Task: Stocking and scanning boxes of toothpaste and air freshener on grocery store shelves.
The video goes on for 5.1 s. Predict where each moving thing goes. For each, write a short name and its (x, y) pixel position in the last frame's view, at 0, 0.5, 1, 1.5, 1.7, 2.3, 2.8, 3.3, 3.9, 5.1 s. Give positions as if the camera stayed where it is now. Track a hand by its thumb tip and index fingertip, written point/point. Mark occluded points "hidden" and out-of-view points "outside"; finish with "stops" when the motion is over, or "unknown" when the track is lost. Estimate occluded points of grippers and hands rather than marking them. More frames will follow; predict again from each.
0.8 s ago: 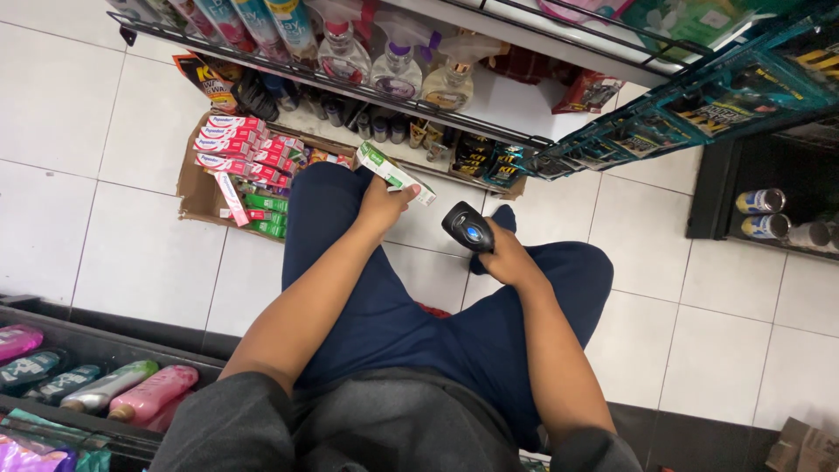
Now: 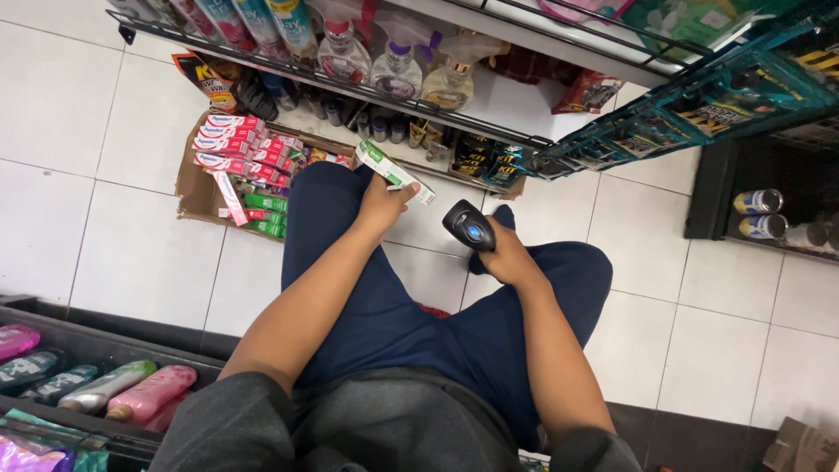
green and white toothpaste box: (395, 173) (417, 181) (426, 187) (433, 184) (445, 179) (568, 168) hidden hidden hidden hidden
black handheld barcode scanner: (472, 231) (520, 168) (513, 122) (545, 110) stops
left hand: (417, 185)/(399, 168) (430, 200)/(428, 174) (432, 208)/(423, 166) (434, 193)/(433, 165) (443, 190)/(435, 155) (558, 198)/(541, 29) unknown
right hand: (484, 251)/(473, 225) (514, 184)/(512, 169) (519, 124)/(526, 115) (457, 224)/(477, 178) (453, 232)/(460, 196) (559, 279)/(577, 232) unknown

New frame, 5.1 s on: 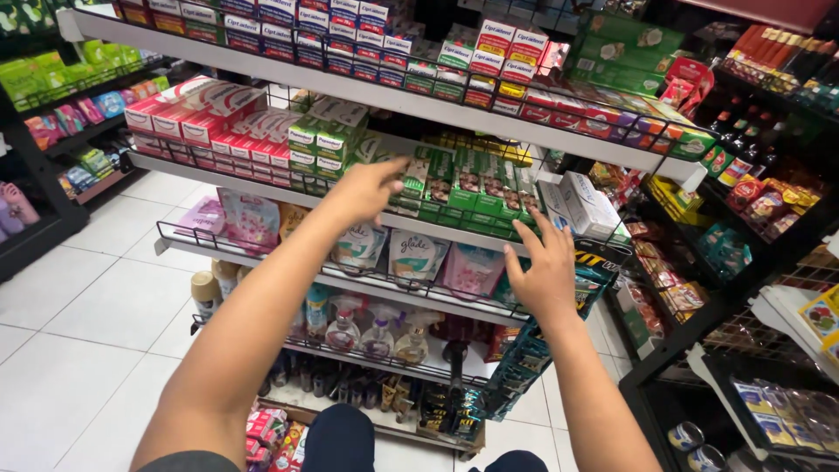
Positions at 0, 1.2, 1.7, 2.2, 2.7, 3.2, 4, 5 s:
left hand: (401, 187)/(410, 164) (386, 208)/(389, 192) (386, 209)/(390, 192) (387, 210)/(388, 191) (387, 212)/(391, 188) (387, 210)/(388, 189) (386, 221)/(384, 184) outside
right hand: (507, 250)/(516, 221) (505, 256)/(513, 224) (506, 256)/(513, 225) (507, 258)/(515, 226) (506, 256)/(515, 224) (506, 256)/(513, 224) (498, 286)/(498, 265) (329, 456)/(325, 451)

